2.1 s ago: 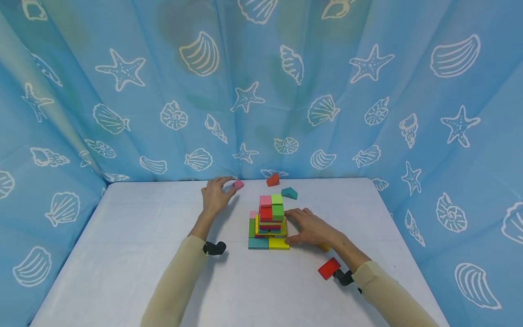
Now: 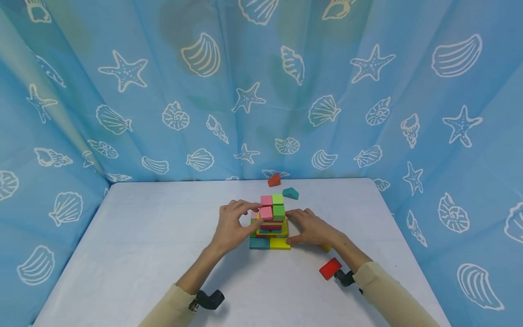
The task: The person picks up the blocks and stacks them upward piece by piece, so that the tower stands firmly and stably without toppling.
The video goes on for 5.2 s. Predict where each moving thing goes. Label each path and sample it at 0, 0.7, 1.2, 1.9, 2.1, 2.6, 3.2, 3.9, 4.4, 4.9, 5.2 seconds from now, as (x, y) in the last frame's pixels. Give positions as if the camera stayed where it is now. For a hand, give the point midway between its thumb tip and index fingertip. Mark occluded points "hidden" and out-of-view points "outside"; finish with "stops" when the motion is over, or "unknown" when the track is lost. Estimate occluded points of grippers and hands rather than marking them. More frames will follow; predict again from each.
teal triangular block: (291, 193) (291, 193) (291, 193) (291, 193) (291, 193) (291, 193) (291, 193) (290, 193) (284, 181) (272, 193) (272, 196)
left hand: (267, 211) (268, 210) (267, 208) (255, 219) (258, 224) stops
right hand: (288, 225) (288, 226) (288, 226) (288, 226) (288, 226) (289, 226) (294, 209) (296, 193) (291, 183) (280, 191) (280, 195)

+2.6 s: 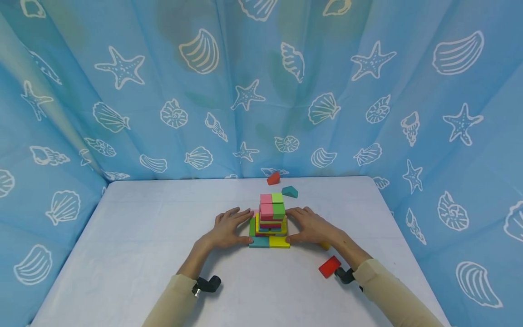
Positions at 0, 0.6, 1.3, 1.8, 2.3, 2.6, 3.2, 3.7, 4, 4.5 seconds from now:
teal triangular block: (290, 192) (290, 192) (289, 191) (283, 180) (271, 191) (272, 194) stops
right hand: (288, 224) (294, 208) (295, 191) (290, 182) (279, 190) (279, 194) stops

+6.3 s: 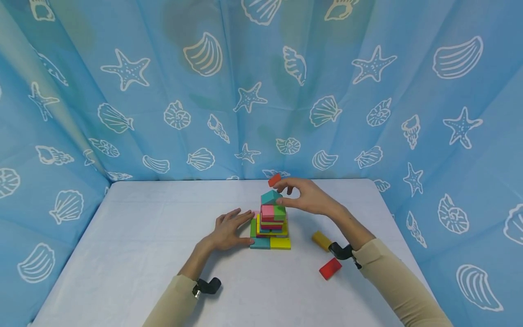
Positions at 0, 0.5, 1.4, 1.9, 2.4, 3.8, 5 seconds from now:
teal triangular block: (270, 197) (272, 198) (289, 185) (305, 210) stops
yellow rectangular block: (322, 241) (322, 241) (322, 241) (322, 241) (321, 239) (272, 197) (272, 197)
right hand: (279, 195) (283, 189) (295, 188) (312, 211) (322, 237) (276, 197) (330, 263)

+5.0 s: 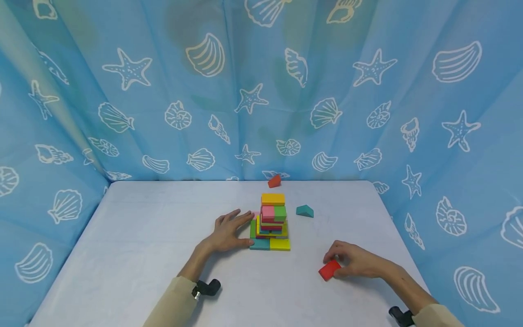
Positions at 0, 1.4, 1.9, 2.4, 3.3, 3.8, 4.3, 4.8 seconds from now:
teal triangular block: (305, 211) hidden hidden hidden (305, 210) (288, 185) (275, 191) (274, 195)
red rectangular block: (329, 270) (274, 209) stops
right hand: (330, 264) (280, 209) (281, 211) (281, 211) (307, 209) (292, 187) (278, 191) (277, 194)

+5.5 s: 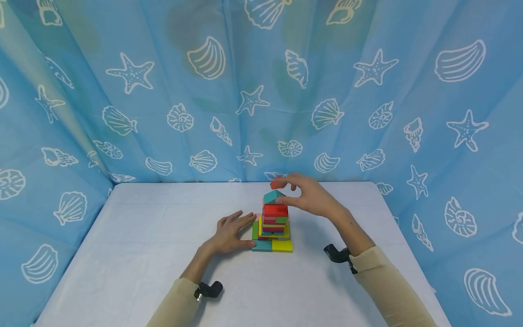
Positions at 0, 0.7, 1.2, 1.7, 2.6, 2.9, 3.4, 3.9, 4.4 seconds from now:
orange triangular block: (276, 184) (276, 184) (276, 184) (282, 177) (281, 194) (278, 205) (276, 209) stops
right hand: (279, 191) (287, 181) (282, 184) (286, 175) (283, 195) (281, 206) (280, 211) (278, 208) (276, 207)

